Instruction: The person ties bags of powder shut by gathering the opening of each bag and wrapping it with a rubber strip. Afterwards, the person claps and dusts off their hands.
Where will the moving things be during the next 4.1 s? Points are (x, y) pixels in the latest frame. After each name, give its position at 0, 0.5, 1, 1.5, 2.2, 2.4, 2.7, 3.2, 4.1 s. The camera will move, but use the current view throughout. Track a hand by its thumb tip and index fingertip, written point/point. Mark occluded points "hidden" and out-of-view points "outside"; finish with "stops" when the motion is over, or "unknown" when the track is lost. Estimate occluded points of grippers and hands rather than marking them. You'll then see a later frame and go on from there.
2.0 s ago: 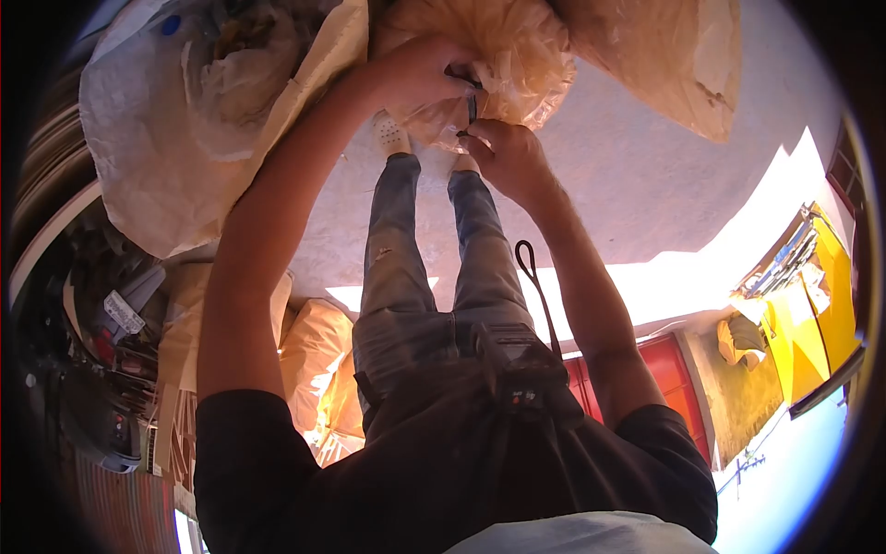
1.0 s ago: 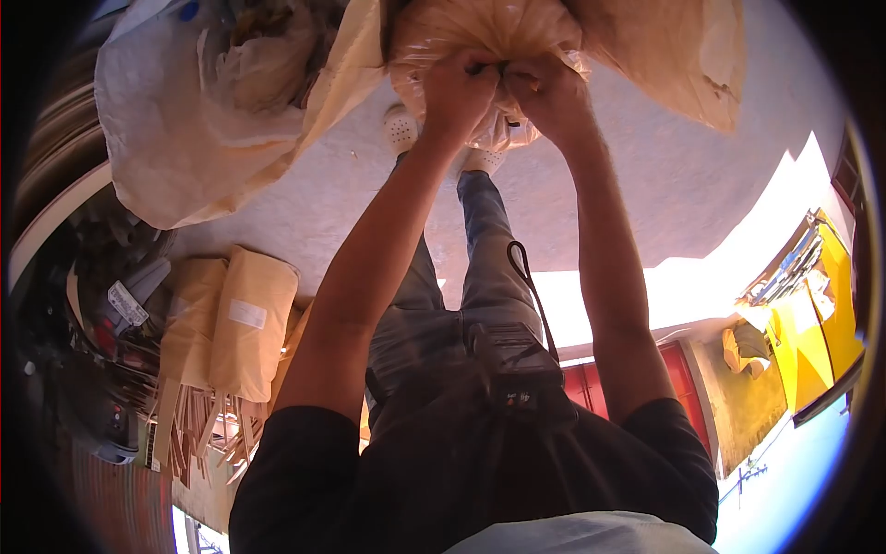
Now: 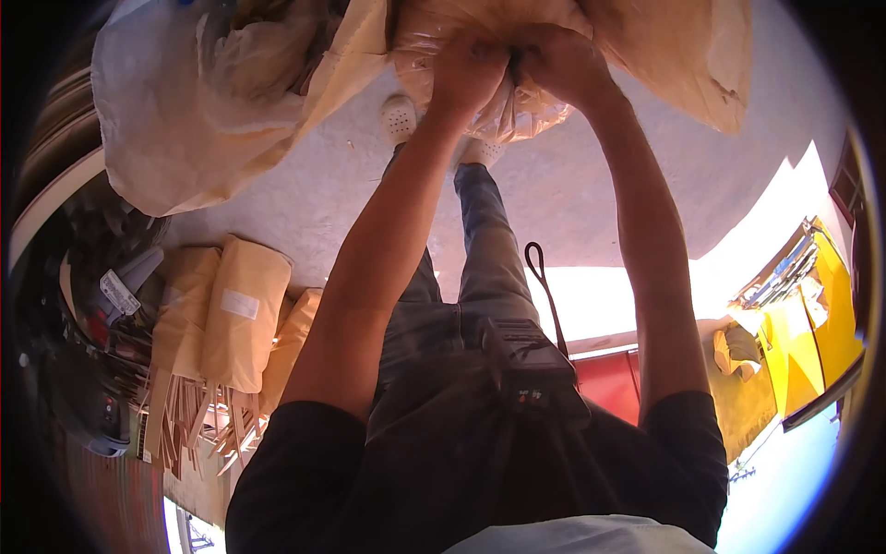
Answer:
black rubber strip: (512, 61) (521, 58) (480, 86) stops
left hand: (498, 52)/(496, 44) (512, 75)/(511, 75) (424, 139)/(420, 135) (342, 270)/(351, 265) unknown
right hand: (519, 53)/(520, 40) (522, 55)/(530, 39) (547, 50)/(570, 36) (576, 186)/(580, 181) (634, 214)/(633, 214) (639, 232)/(638, 228) (627, 233)/(624, 222) unknown

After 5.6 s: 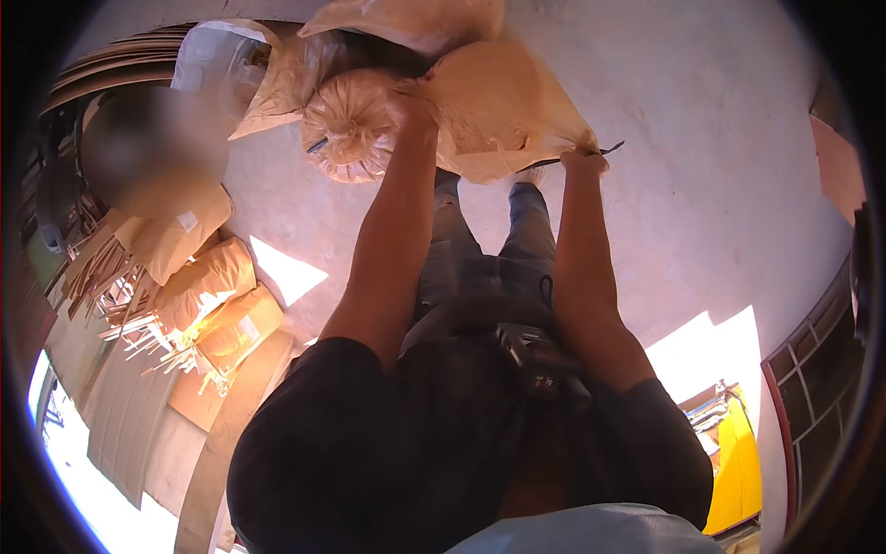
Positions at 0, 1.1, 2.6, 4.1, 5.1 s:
black rubber strip: (574, 157) (603, 112) (586, 69) (621, 132) (497, 116)
orange plastic bag of powder: (501, 111) (477, 135) (478, 107) (474, 121) (488, 118)
left hand: (397, 82)/(404, 82) (348, 125)/(363, 105) (355, 98)/(359, 89) (466, 130)/(470, 124) (477, 131)/(467, 127)
right hand: (595, 147)/(592, 132) (622, 89)/(623, 94) (603, 61)/(598, 65) (635, 93)/(632, 113) (508, 120)/(516, 117)

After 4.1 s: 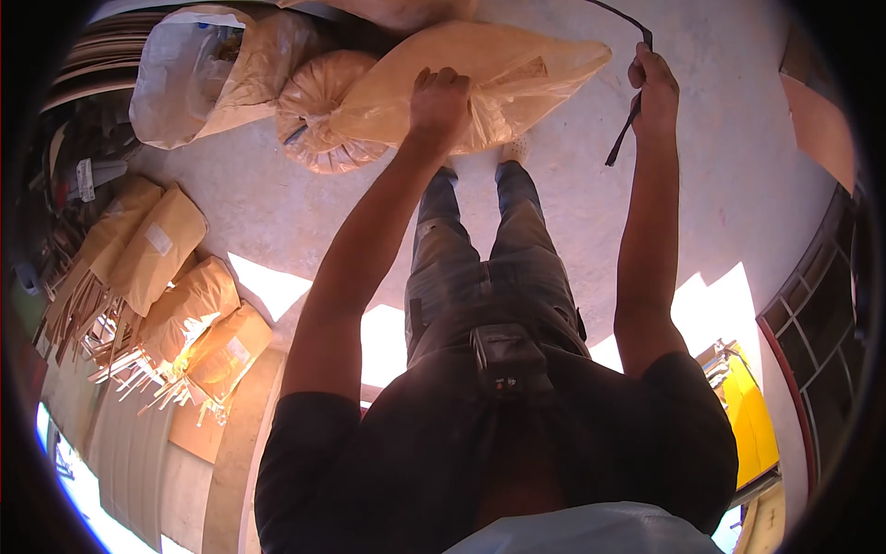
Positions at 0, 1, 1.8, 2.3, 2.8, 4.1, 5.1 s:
black rubber strip: (642, 76) (508, 71) (522, 66) (512, 51) (493, 54) (490, 66) (512, 56)
left hand: (463, 95)/(467, 88) (476, 95)/(465, 91) (490, 89)/(488, 81) (497, 86)/(493, 74) (495, 88)/(494, 75) (482, 74)/(478, 41) (420, 142)/(383, 73)
right hand: (640, 45)/(638, 65) (510, 79)/(518, 76) (533, 78)/(534, 64) (522, 75)/(523, 50) (488, 100)/(485, 63) (486, 88)/(484, 74) (491, 61)/(491, 57)

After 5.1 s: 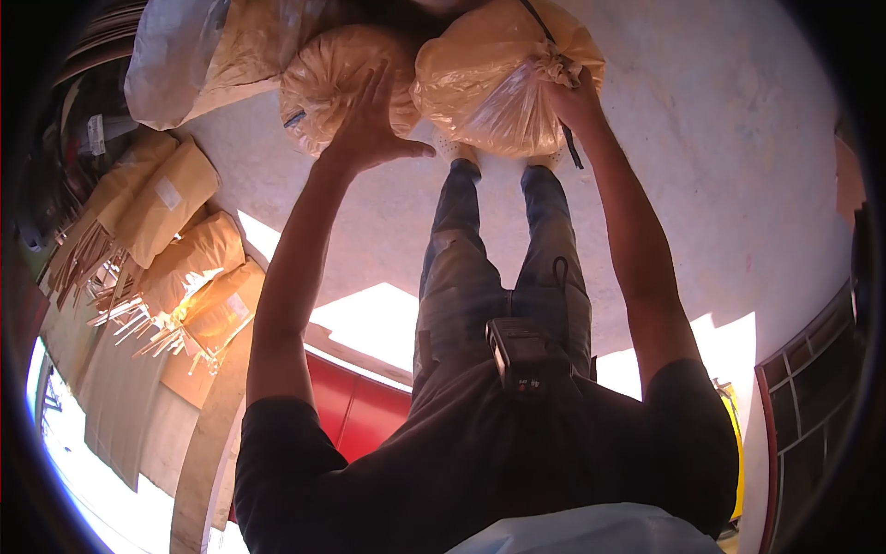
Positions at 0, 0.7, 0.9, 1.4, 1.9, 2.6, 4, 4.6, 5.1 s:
black rubber strip: (556, 62) (538, 31) (548, 20) (559, 33) (514, 50) (549, 45) (455, 43) (475, 36) (498, 28)
orange plastic bag of powder: (505, 80) (499, 68) (498, 60) (504, 68) (505, 64) (507, 67) (489, 84) (487, 81) (480, 76)
left hand: (428, 152)/(392, 63) (506, 65)/(507, 54) (504, 42)/(508, 38) (530, 97)/(509, 27) (560, 80)/(540, 22) (542, 79)/(535, 40) (520, 77)/(499, 46) (515, 83)/(496, 48) (513, 73)/(491, 42)
right hand: (529, 66)/(530, 58) (523, 71)/(527, 54) (519, 53)/(526, 45) (522, 74)/(531, 53) (521, 89)/(515, 60) (546, 65)/(548, 44) (468, 47)/(454, 45) (488, 28)/(478, 27) (515, 23)/(510, 21)

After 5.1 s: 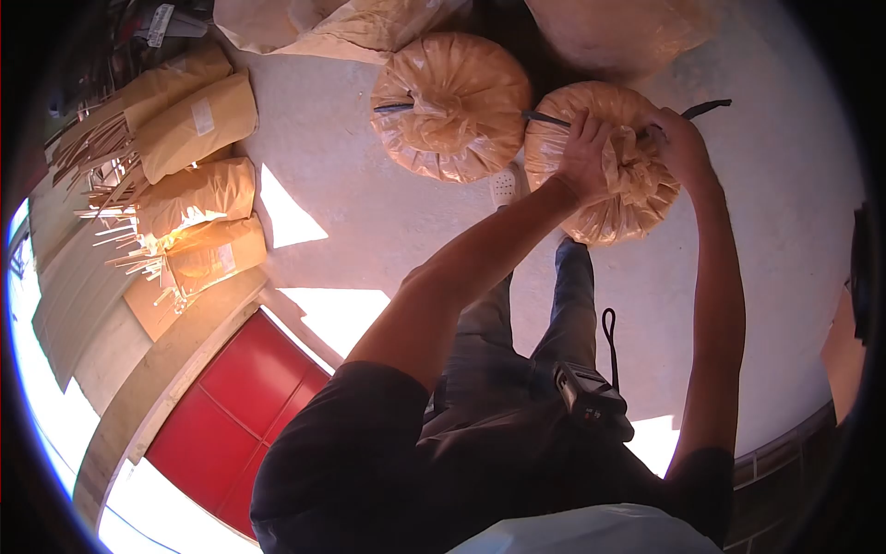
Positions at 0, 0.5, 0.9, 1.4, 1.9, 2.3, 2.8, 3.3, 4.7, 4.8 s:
black rubber strip: (637, 126) (660, 184) (591, 196) (583, 124) (539, 103) (630, 131) (644, 199) (644, 180) (613, 210) (617, 212)
orange plastic bag of powder: (604, 162) (606, 164) (621, 170) (612, 165) (604, 162) (604, 163) (601, 165) (608, 165) (599, 162) (599, 162)
left hand: (633, 175)/(628, 137) (633, 175)/(627, 142) (639, 169)/(645, 146) (638, 173)/(623, 145) (624, 170)/(625, 138) (614, 181)/(616, 147) (596, 174)/(604, 144) (615, 119)/(608, 104) (586, 121)/(585, 110) (579, 144)/(581, 132)
right hand: (652, 128)/(647, 123) (675, 196)/(678, 202) (574, 194)/(564, 199) (539, 92)/(515, 94) (576, 116)/(588, 109) (673, 95)/(661, 110) (675, 194)/(670, 206) (656, 190)/(647, 210) (616, 230)/(617, 221) (615, 229)/(614, 224)

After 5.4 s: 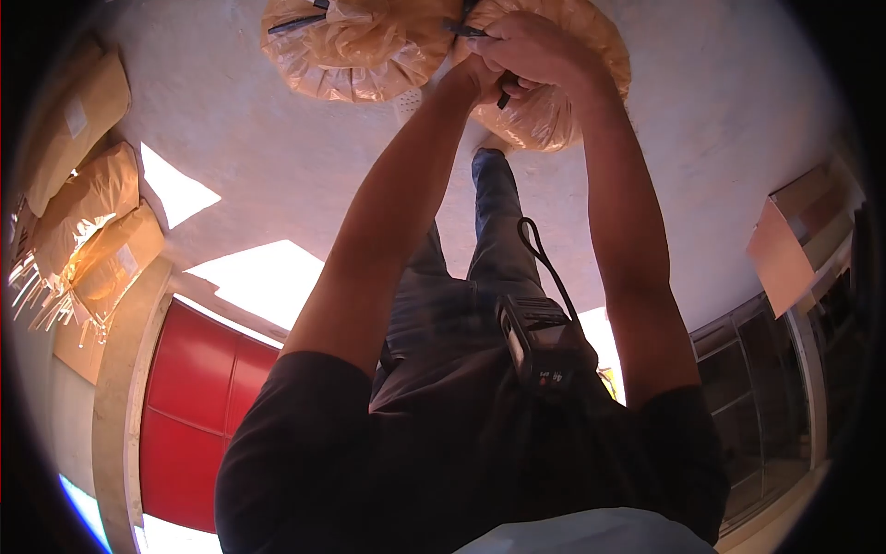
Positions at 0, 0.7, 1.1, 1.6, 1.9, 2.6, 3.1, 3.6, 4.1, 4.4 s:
black rubber strip: (491, 62) (551, 45) (547, 54) (537, 76) (539, 68) (559, 61) (558, 55) (527, 55) (555, 32) (518, 56)
left hand: (531, 51)/(540, 55) (558, 62)/(545, 43) (555, 60)/(553, 76) (541, 51)/(534, 68) (539, 52)/(536, 66) (544, 50)/(547, 64) (540, 75)/(537, 69) (556, 64)/(548, 67) (554, 56)/(555, 44) (551, 64)/(552, 49)
right hand: (479, 42)/(492, 51) (541, 2)/(538, 8) (557, 13)/(557, 2) (554, 63)/(558, 64) (552, 62)/(560, 53) (550, 43)/(563, 53) (556, 3)/(561, 24) (516, 16)/(519, 21) outside (507, 9)/(515, 18)

